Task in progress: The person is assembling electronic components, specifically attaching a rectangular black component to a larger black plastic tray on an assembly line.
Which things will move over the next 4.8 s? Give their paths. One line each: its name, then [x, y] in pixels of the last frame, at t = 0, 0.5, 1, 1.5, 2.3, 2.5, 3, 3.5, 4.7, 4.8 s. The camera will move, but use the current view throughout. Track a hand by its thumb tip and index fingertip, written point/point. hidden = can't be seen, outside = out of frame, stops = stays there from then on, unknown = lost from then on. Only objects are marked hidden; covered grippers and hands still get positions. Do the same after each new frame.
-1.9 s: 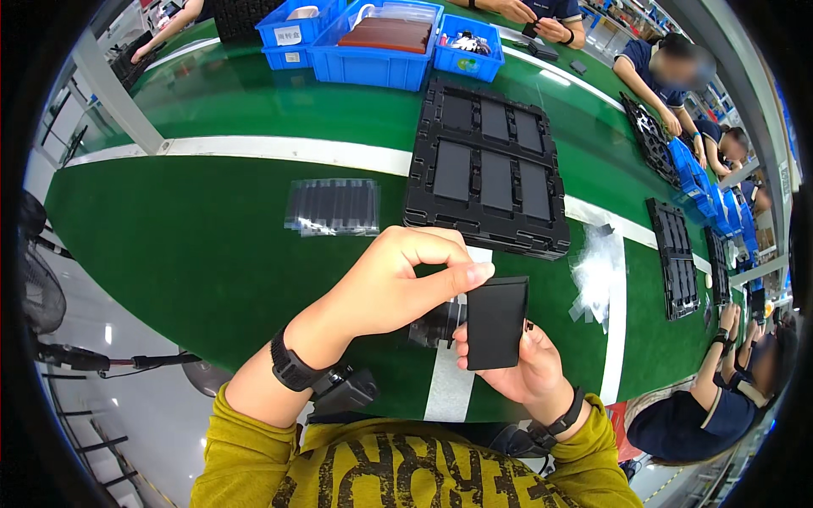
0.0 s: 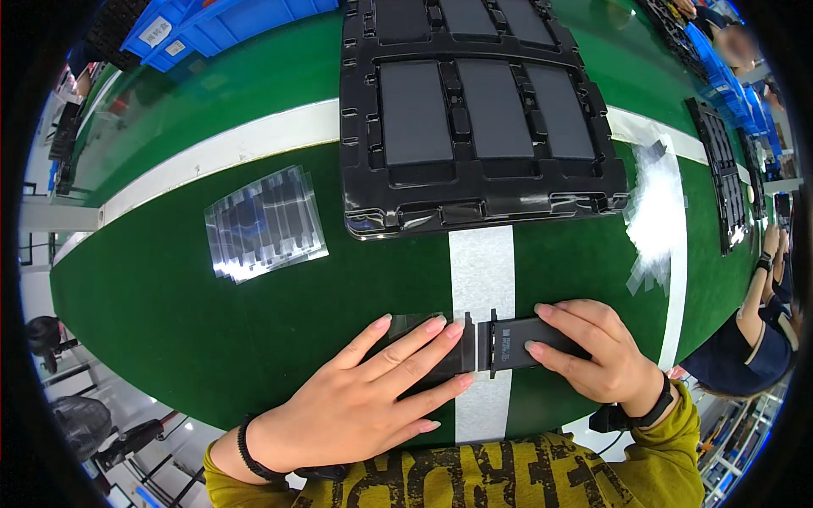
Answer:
black rectangular battery: hidden [530, 340] [531, 338] [532, 337] [556, 333] [576, 369] [543, 472] outside outside outside
clear sheet with black adhesive strips: hidden hidden hidden [434, 346] [433, 342] [438, 381] stops

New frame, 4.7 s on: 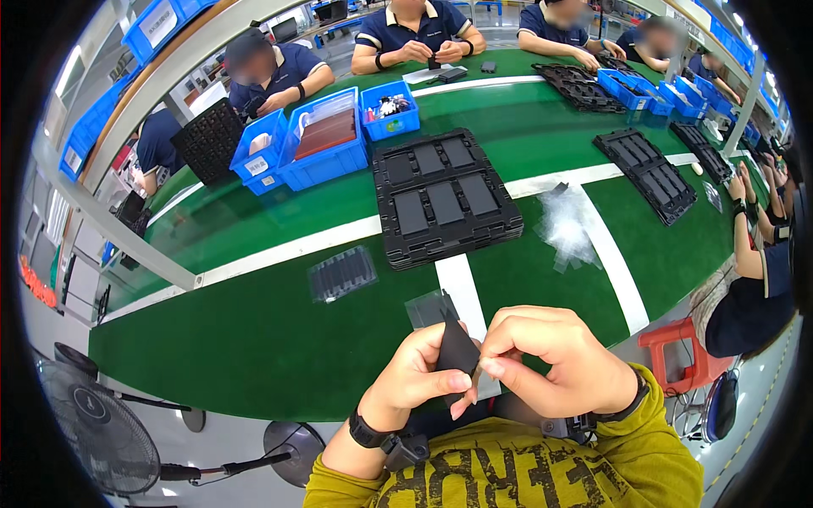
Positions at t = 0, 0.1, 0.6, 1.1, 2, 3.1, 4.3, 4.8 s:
black rectangular battery: [457, 358] [456, 358] [457, 360] [435, 296] [452, 324] [450, 318] [429, 307] [437, 324]
left hand: [467, 378]/[466, 362] [463, 380]/[464, 365] [464, 383]/[467, 365] [438, 288]/[451, 268] [438, 323]/[446, 275] [453, 326]/[464, 273] [424, 296]/[450, 255] [432, 321]/[444, 266]
right hand: [492, 365]/[495, 364] [490, 367]/[490, 365] [489, 369]/[494, 365] [486, 318]/[495, 319] [470, 334]/[470, 332] [480, 308]/[486, 299] [453, 304]/[454, 291] [454, 332]/[455, 332]

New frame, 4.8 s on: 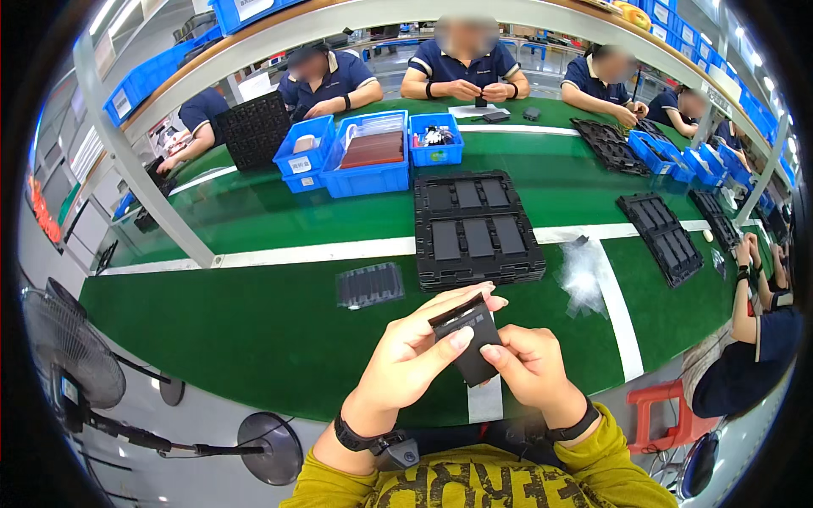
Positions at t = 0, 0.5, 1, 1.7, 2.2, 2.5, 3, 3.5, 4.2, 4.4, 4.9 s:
black rectangular battery: [470, 342] [482, 361] [486, 357] [485, 350] [489, 367] [484, 355] [485, 350] [470, 330] [474, 296] [454, 218] [446, 196]
left hand: [472, 336]/[487, 291] [467, 352]/[490, 313] [472, 346]/[480, 321] [475, 347]/[451, 314] [481, 369]/[497, 319] [452, 339]/[458, 278] [495, 367]/[467, 260] [474, 330]/[457, 276] [446, 354]/[446, 282] [459, 365]/[455, 317] [472, 363]/[465, 318]
right hand: [481, 352]/[480, 352] [484, 368]/[489, 368] [486, 370]/[496, 368] [492, 359]/[492, 362] [495, 367]/[494, 375] [493, 362]/[494, 367] [492, 362]/[495, 365] [499, 335]/[473, 348] [483, 315]/[481, 316] [479, 224]/[473, 237] [455, 195]/[456, 201]

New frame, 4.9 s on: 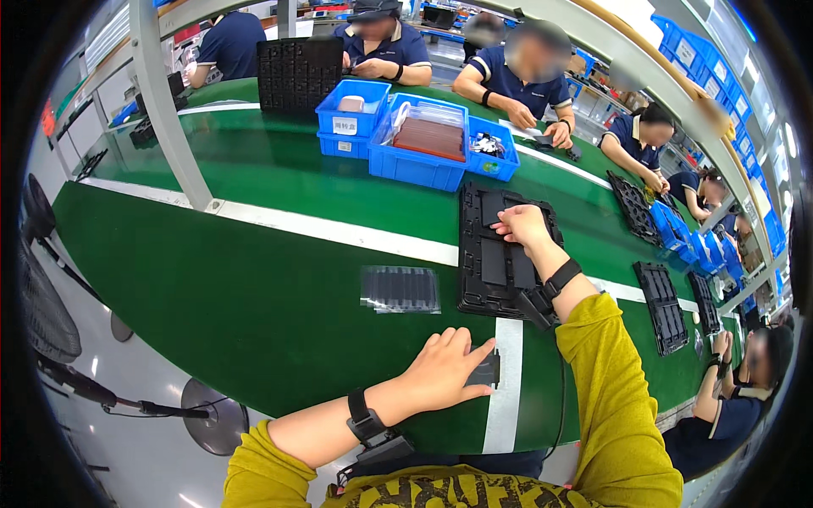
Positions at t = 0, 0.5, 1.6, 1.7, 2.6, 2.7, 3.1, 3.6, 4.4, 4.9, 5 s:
black rectangular battery: [513, 216] [513, 216] [513, 216] [513, 216] [513, 216] [513, 216] [513, 216] [513, 217] [533, 236] [534, 339] [538, 342]
clear sheet with black adhesive strips: [480, 368] [483, 361] [507, 362] [507, 362] [514, 376] [514, 378] [510, 375] [500, 376] [510, 382] stops
clear plastic film strip: hidden hidden [496, 359] [497, 358] [585, 337] [586, 337] hidden hidden hidden hidden hidden
left hand: [486, 390]/[488, 343] [481, 379]/[484, 340] [468, 349]/[466, 307] [467, 349]/[464, 308] [469, 358]/[474, 330] [470, 360]/[474, 331] [476, 369]/[472, 338] [478, 378]/[469, 339] [482, 360]/[470, 342] [524, 328]/[521, 326] [528, 335]/[527, 326]
right hand: [497, 213]/[495, 218] [517, 297]/[524, 307] [502, 350]/[508, 350] [506, 348]/[511, 349] [603, 320]/[600, 311] [603, 315]/[599, 311] [592, 263]/[591, 267] [515, 237]/[528, 229] [546, 256]/[559, 250] [546, 343]/[572, 304] [545, 339]/[570, 304]

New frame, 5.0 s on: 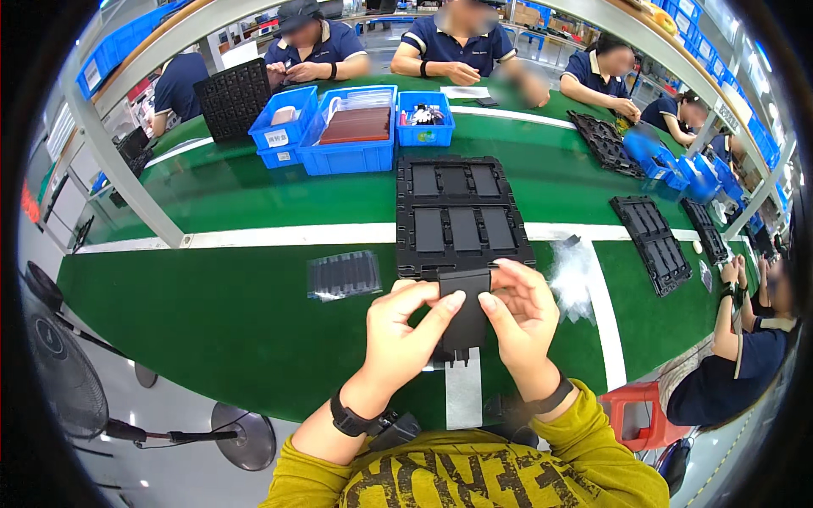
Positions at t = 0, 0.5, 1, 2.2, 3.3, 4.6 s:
black rectangular battery: [464, 309] [466, 311] [464, 310] [458, 319] [459, 309] [453, 323]
left hand: [455, 302]/[455, 292] [460, 316]/[454, 313] [461, 312]/[455, 310] [430, 287]/[461, 283] [448, 308]/[432, 240] [461, 306]/[459, 309]
right hand: [480, 304]/[501, 260] [479, 312]/[486, 283] [472, 317]/[482, 282] [454, 332]/[474, 343] [494, 314]/[464, 290] [493, 340]/[455, 353]

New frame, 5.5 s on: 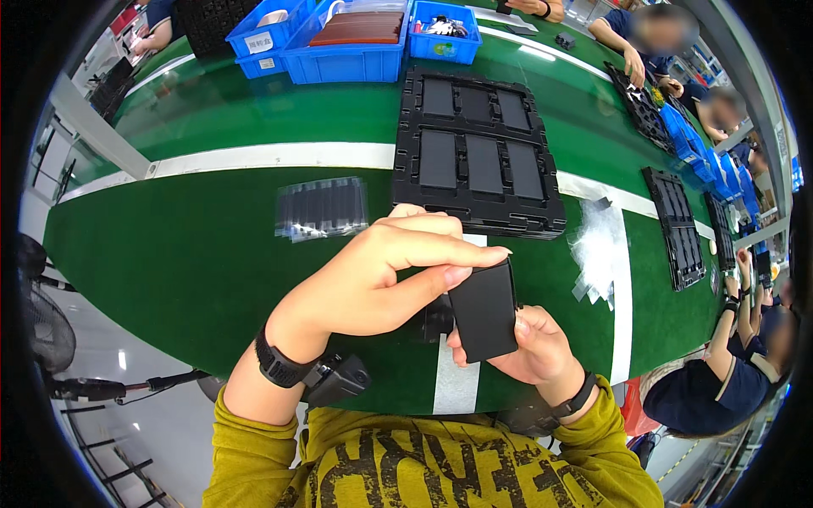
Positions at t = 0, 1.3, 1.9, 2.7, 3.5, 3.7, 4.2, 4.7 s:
black rectangular battery: [484, 311] [496, 330] [495, 332] [493, 331] [494, 319] [496, 315] [518, 309] [493, 282]
clear sheet with black adhesive strips: [437, 320] [429, 324] [428, 327] hidden [436, 308] [438, 306] [446, 322] [460, 353]
left hand: [457, 276]/[497, 262] [417, 383]/[449, 349] [415, 387]/[449, 352] unknown
right hand: [525, 317]/[467, 323] [516, 346]/[502, 326] [514, 349]/[501, 328] [513, 348]/[500, 326] [516, 339]/[500, 316] [514, 337]/[500, 314] [528, 337]/[521, 307] [540, 307]/[502, 307]

